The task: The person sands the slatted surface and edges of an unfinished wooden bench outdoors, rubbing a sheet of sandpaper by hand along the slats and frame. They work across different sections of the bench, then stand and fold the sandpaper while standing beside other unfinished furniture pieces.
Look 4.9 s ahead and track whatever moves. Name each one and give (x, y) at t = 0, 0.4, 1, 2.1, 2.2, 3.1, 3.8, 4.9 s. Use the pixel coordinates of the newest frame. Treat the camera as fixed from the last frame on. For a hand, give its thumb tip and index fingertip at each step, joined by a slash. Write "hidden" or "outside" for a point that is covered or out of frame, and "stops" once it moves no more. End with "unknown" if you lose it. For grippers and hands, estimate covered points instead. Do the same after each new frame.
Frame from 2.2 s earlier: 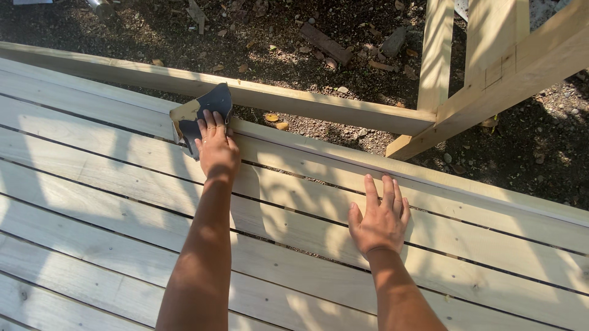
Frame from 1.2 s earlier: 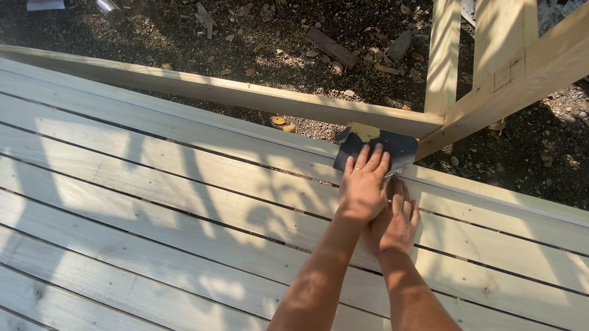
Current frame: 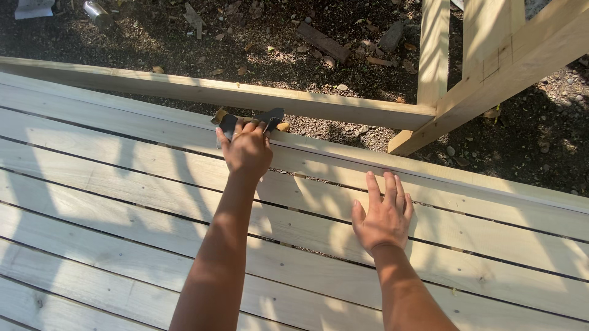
worn dark sandpaper sheet: (247, 124) (323, 136) (336, 145) (314, 139) (310, 136) (312, 135) (315, 138) (292, 137)
left hand: (266, 135)/(264, 125) (334, 151)/(334, 139) (343, 172)/(350, 151) (332, 150)/(335, 139) (333, 140)/(334, 136) (331, 138)/(328, 144) (331, 149)/(331, 141) (318, 145)/(319, 137)

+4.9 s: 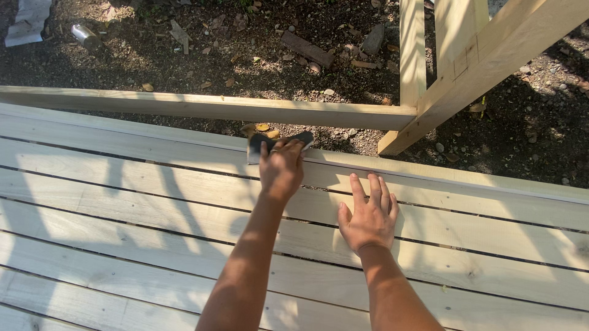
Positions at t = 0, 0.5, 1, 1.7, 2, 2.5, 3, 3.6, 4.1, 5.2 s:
worn dark sandpaper sheet: (278, 145) (228, 136) (292, 140) (306, 149) (251, 178) (277, 194) (277, 194) (277, 194) (277, 194) (246, 136)
left hand: (303, 151)/(304, 144) (252, 149)/(250, 134) (306, 163)/(310, 146) (319, 177)/(323, 155) (272, 192)/(266, 177) (310, 148)/(307, 147) (300, 148)/(304, 150) (306, 139)/(305, 141) (305, 143)/(311, 139) (270, 145)/(262, 125)

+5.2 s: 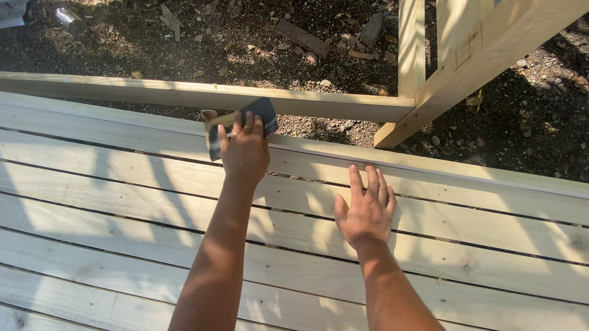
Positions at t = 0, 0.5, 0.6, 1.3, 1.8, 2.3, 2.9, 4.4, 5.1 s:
worn dark sandpaper sheet: (240, 126) (293, 138) (237, 133) (245, 135) (265, 135) (366, 149) (351, 149) (346, 146) (354, 146)
left hand: (265, 136)/(256, 115) (312, 147)/(314, 138) (267, 135)/(266, 131) (272, 138)/(271, 128) (286, 136)/(283, 131) (389, 162)/(388, 147) (375, 161)/(372, 146) (353, 176)/(359, 150) (364, 176)/(368, 148)

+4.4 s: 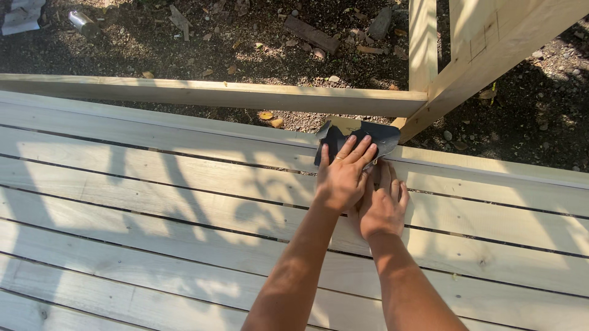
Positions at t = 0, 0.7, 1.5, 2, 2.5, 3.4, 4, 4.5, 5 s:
worn dark sandpaper sheet: (356, 142) (365, 141) (331, 132) (326, 137) (233, 128) (335, 138) (209, 126) (292, 131) (370, 138)
left hand: (364, 171)/(370, 145) (375, 171)/(380, 143) (342, 160)/(346, 134) (346, 156)/(345, 134) (262, 133)/(259, 122) (352, 166)/(350, 137) (238, 138)/(227, 115) (306, 149)/(308, 127) (379, 165)/(385, 140)

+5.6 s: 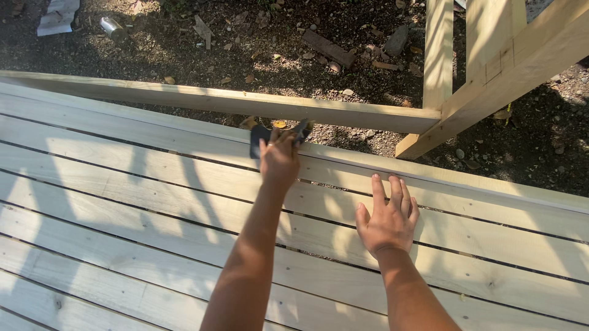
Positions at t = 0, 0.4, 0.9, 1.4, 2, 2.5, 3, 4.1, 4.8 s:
worn dark sandpaper sheet: (278, 139) (326, 145) (328, 142) (210, 129) (362, 152) (298, 145) (287, 141) (349, 148) (379, 155)
left hand: (297, 140)/(296, 137) (336, 164)/(339, 142) (343, 165)/(341, 140) (224, 144)/(219, 125) (370, 181)/(373, 150) (318, 167)/(309, 164) (307, 161)/(306, 153) (358, 170)/(360, 167) (397, 182)/(404, 159)

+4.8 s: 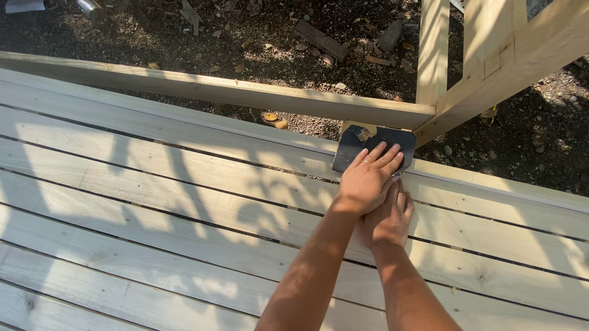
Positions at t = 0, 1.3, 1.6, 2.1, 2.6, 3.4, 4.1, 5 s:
worn dark sandpaper sheet: (374, 149) (272, 164) (312, 184) (307, 182) (307, 178) (435, 169) (365, 143) (345, 143)
left hand: (391, 177)/(398, 153) (308, 178)/(298, 153) (331, 218)/(306, 195) (340, 217)/(313, 200) (335, 225)/(313, 201) (343, 221)/(315, 198) stops
right hand: (354, 205)/(377, 179) (355, 201)/(375, 171) (357, 198)/(375, 168) (341, 214)/(324, 183) (325, 216)/(308, 185) (393, 204)/(417, 162) (345, 167)/(358, 134) (341, 167)/(348, 135)

